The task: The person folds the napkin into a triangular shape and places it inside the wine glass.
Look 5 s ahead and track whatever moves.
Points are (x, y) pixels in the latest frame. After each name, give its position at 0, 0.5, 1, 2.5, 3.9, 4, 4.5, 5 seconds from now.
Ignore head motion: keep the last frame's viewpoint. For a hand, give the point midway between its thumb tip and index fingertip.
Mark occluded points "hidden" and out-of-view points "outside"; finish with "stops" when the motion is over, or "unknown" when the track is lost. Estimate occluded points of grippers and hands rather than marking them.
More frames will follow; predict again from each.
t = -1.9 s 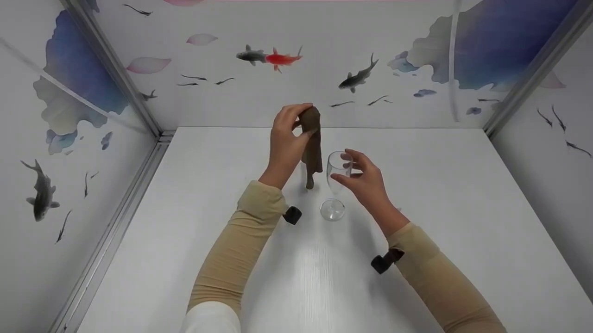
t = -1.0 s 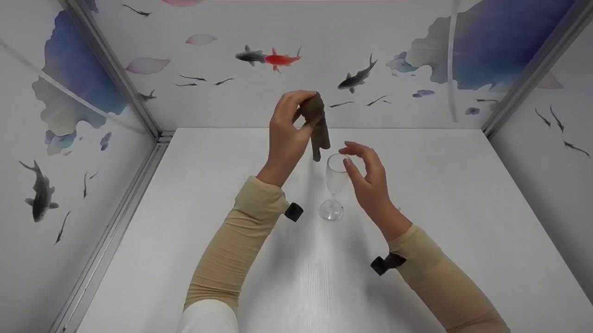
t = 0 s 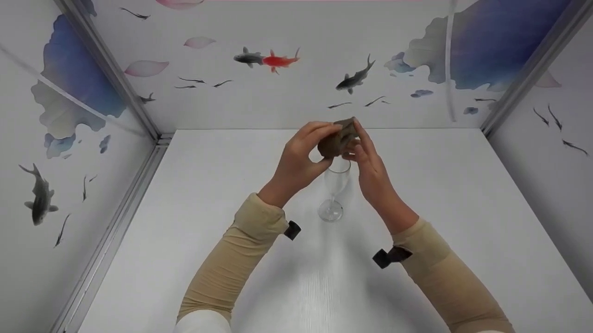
brown rolled cloth napkin: (339, 138) (355, 129) (375, 107) (369, 105) (368, 106) (369, 104) (366, 107) (363, 108)
left hand: (340, 142) (349, 157) (347, 155) (333, 158) (339, 162) (339, 163) (340, 169) (340, 174)
right hand: (359, 134) (356, 134) (353, 140) (335, 155) (339, 149) stops

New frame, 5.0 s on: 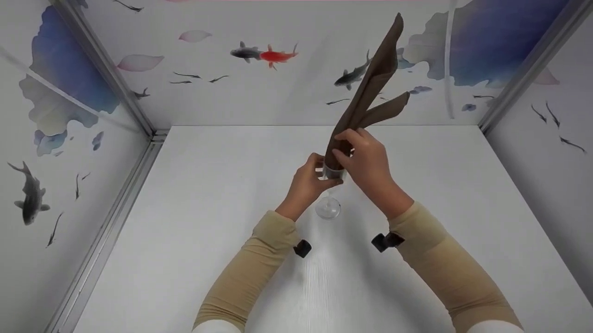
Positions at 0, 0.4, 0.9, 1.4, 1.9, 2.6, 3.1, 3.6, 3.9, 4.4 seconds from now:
brown rolled cloth napkin: (364, 105) (360, 109) (361, 115) (359, 115) (357, 106) (353, 112) (348, 113) (346, 117) (344, 118) (340, 119)

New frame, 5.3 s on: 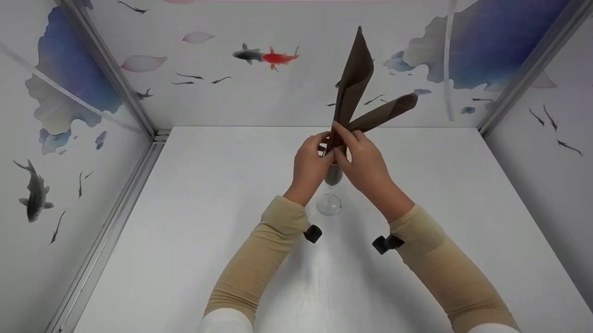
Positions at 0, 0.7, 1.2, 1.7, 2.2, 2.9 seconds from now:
brown rolled cloth napkin: (347, 118) (336, 134) (336, 141) (339, 145) (335, 151) (333, 157)
left hand: (340, 142) (330, 133) (337, 131) (340, 140) (332, 146) (316, 159)
right hand: (339, 139) (352, 148) (357, 149) (360, 151) (363, 154) (365, 161)

